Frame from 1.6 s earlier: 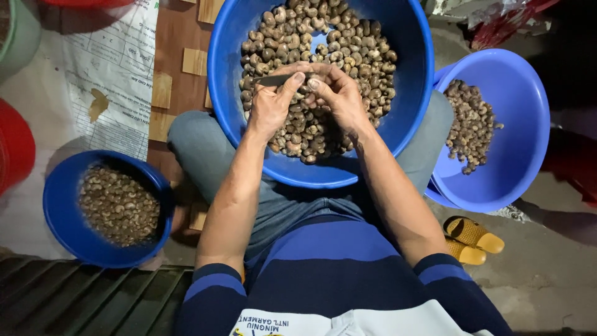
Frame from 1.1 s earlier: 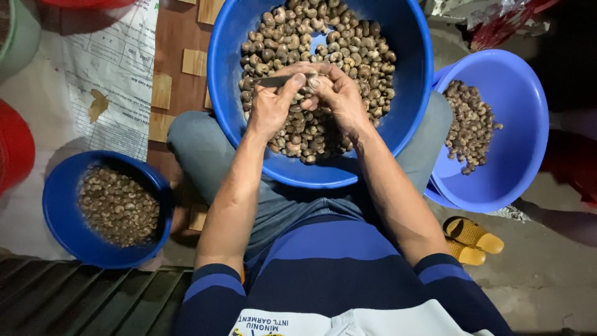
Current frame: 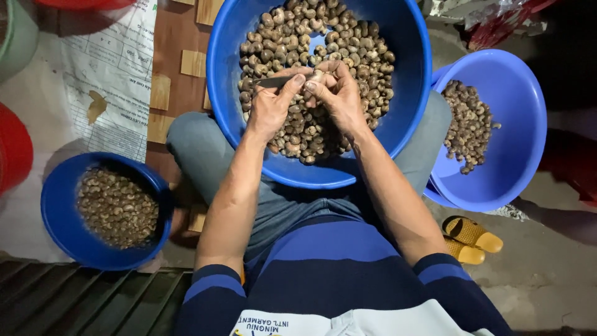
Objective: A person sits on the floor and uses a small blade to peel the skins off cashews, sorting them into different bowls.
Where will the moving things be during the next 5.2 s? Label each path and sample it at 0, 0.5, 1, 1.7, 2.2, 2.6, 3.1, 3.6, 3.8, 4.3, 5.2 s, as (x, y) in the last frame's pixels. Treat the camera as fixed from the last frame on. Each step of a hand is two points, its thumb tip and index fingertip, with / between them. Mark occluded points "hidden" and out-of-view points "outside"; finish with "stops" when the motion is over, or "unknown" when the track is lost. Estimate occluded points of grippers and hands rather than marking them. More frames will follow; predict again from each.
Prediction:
small dark peeling blade: (275, 82) (273, 81) (270, 78) (262, 73) (264, 74) (265, 75) (266, 74) (273, 79) (276, 81) (276, 81) (251, 80)
left hand: (301, 81)/(308, 73) (298, 80)/(304, 70) (294, 76)/(298, 66) (283, 71)/(284, 61) (284, 72)/(285, 64) (284, 73)/(286, 66) (285, 74)/(287, 65) (294, 79)/(299, 70) (297, 81)/(302, 71) (297, 82)/(301, 73) (272, 68)/(271, 56)
right hand: (309, 84)/(317, 68) (312, 84)/(316, 63) (317, 81)/(324, 60) (434, 141)/(439, 138) (410, 83)/(419, 66) (325, 88)/(309, 78) (305, 85)/(309, 81) (306, 89)/(307, 63) (303, 90)/(307, 65) (301, 88)/(304, 62) (312, 86)/(306, 63)

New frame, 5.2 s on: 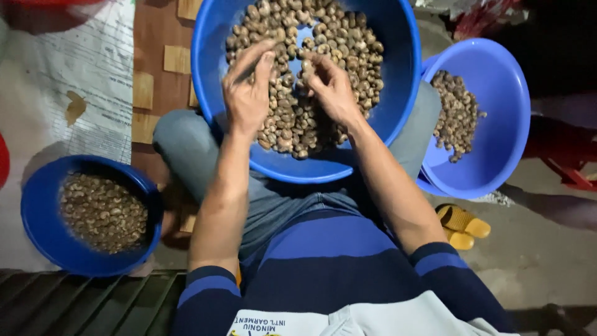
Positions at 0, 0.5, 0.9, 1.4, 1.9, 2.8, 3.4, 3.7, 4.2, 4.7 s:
small dark peeling blade: (250, 75) (267, 79) (275, 83) (275, 83) (274, 81) (273, 82) (272, 82) (267, 81) (269, 81) (258, 74)
cashew nut: (307, 67) (309, 68) (308, 80) (306, 81) (305, 80) (306, 78) (310, 75) (306, 74) (306, 77) (387, 66)
left hand: (271, 63)/(271, 50) (292, 78)/(298, 67) (298, 79)/(306, 73) (298, 77)/(304, 73) (298, 79)/(303, 76) (297, 77)/(304, 73) (296, 80)/(302, 69) (294, 80)/(299, 68) (294, 80)/(299, 67) (281, 71)/(283, 60)
right hand: (310, 82)/(304, 58) (307, 81)/(309, 60) (302, 89)/(303, 71) (303, 88)/(301, 71) (300, 87)/(302, 71) (304, 84)/(305, 66) (305, 84)/(309, 67) (304, 85)/(310, 67) (301, 89)/(307, 71) (381, 76)/(396, 64)

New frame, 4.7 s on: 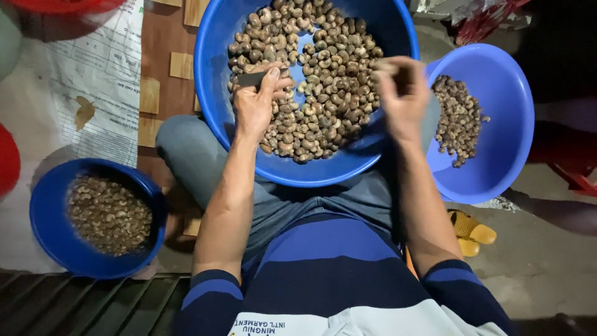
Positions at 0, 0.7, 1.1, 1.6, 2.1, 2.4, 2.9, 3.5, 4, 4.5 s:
small dark peeling blade: (255, 78) (256, 77) (253, 77) (255, 77) (259, 81) (266, 84) stops
left hand: (277, 74)/(278, 63) (276, 73)/(276, 61) (274, 71)/(274, 61) (272, 71)/(275, 63) (281, 74)/(286, 66) (290, 76)/(296, 69) stops
right hand: (376, 75)/(390, 63) (456, 110)/(461, 105) (338, 88)/(330, 71) (299, 92)/(295, 83) (301, 83)/(298, 75) (308, 77)/(297, 67) (308, 79)/(298, 68) (310, 78)/(301, 70) (309, 81)/(298, 72) (309, 82)/(298, 74)

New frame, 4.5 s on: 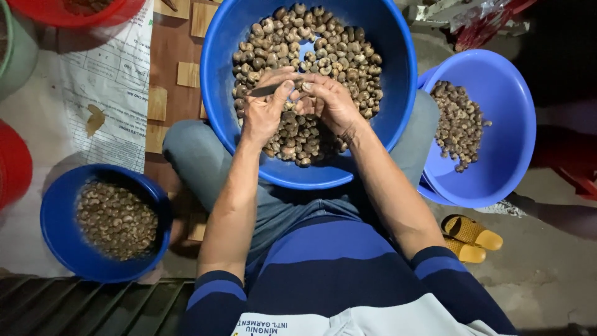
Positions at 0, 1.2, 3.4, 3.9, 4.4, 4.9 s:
small dark peeling blade: (267, 91) (271, 89) (256, 81) (259, 82) (266, 87) (267, 88)
left hand: (288, 82)/(295, 77) (291, 84)/(296, 79) (272, 78)/(275, 69) (276, 76)/(280, 73) (288, 85)/(293, 74) (288, 86)/(294, 75)
right hand: (307, 86)/(297, 78) (300, 89)/(305, 76) (330, 78)/(319, 68) (324, 81)/(313, 69) (305, 83)/(298, 68) (299, 92)/(299, 69)

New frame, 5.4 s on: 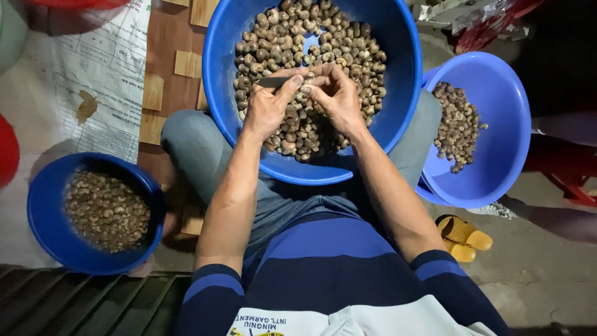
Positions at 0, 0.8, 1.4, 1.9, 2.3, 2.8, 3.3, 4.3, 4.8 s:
small dark peeling blade: (275, 81) (273, 82) (273, 82) (252, 73) (245, 74) (239, 76) (238, 78) (274, 85) (274, 82)
left hand: (298, 81)/(304, 72) (297, 83)/(303, 70) (297, 77)/(303, 73) (273, 66)/(275, 57) (268, 66)/(272, 56) (258, 64)/(261, 53) (257, 67)/(259, 54) (297, 77)/(304, 72) (298, 79)/(306, 75)
right hand: (304, 89)/(310, 71) (304, 89)/(317, 73) (314, 78)/(312, 80) (460, 90)/(461, 91) (453, 122)/(460, 119) (330, 44)/(331, 27) (283, 96)/(282, 85) (313, 80)/(312, 66) (311, 84)/(311, 69)

